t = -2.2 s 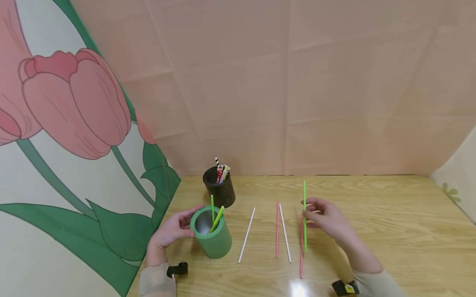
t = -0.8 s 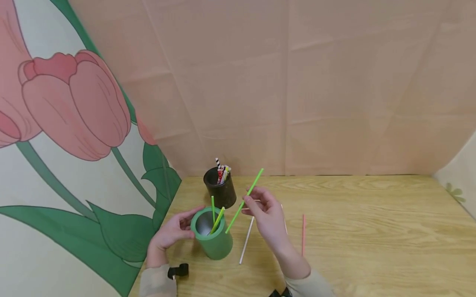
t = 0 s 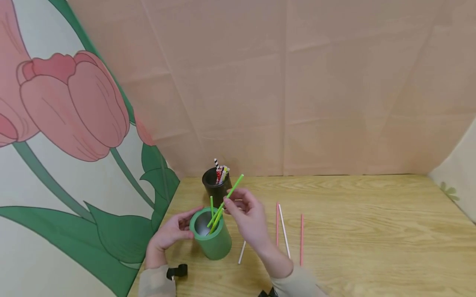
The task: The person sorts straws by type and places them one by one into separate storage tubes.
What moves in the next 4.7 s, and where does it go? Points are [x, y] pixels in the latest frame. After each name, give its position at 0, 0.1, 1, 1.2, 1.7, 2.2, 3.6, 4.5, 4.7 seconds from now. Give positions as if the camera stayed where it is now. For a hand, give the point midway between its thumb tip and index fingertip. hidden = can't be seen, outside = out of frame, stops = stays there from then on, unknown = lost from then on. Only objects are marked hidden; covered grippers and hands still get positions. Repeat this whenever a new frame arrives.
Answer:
green plastic straw: [225, 201] [221, 205] [213, 225] [213, 225] [213, 225] [213, 225] hidden hidden hidden
pink plastic straw: [301, 245] [301, 245] [301, 245] [301, 245] [301, 245] [301, 245] [307, 243] stops
right hand: [234, 197] [229, 200] [232, 203] [239, 202] [270, 201] [300, 216] [309, 233] stops

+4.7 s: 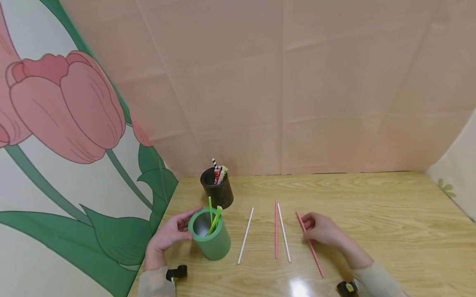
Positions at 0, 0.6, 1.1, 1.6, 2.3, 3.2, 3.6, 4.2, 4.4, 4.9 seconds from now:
pink plastic straw: [309, 243] [311, 244] [311, 240] [314, 238] [313, 230] [281, 212] [259, 208] [229, 207] [219, 208] [208, 214]
right hand: [313, 231] [313, 229] [313, 227] [316, 225] [316, 214] [293, 196] [274, 193] [245, 197] [235, 198] [221, 201]

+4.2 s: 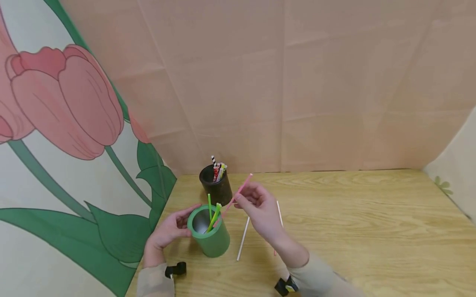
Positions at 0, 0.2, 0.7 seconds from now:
pink plastic straw: [233, 200] [222, 202] [211, 209]
right hand: [245, 194] [235, 195] [220, 198]

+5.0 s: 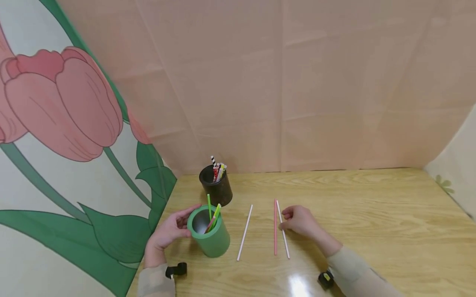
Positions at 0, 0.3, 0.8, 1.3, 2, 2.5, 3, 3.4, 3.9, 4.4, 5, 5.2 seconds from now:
white plastic straw: [283, 229] [285, 227] [286, 227] [289, 229] [293, 225] [295, 224] [296, 224] [296, 225] [296, 226] [297, 225] [303, 221] [308, 217]
right hand: [289, 222] [290, 222] [292, 223] [294, 223] [298, 218] [300, 217] [302, 214] [301, 215] [301, 216] [302, 215] [309, 210] [314, 206]

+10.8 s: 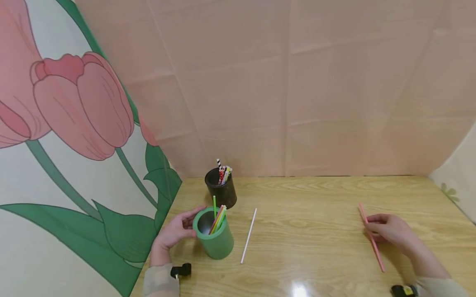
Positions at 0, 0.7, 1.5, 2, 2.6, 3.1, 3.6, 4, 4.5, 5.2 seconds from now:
pink plastic straw: [371, 238] [357, 231] [290, 210] [271, 198] [235, 196] [224, 205] [216, 222] stops
right hand: [376, 223] [364, 215] [301, 196] [281, 190] [248, 189] [236, 198] [237, 196] [252, 197] [261, 220] [260, 224]

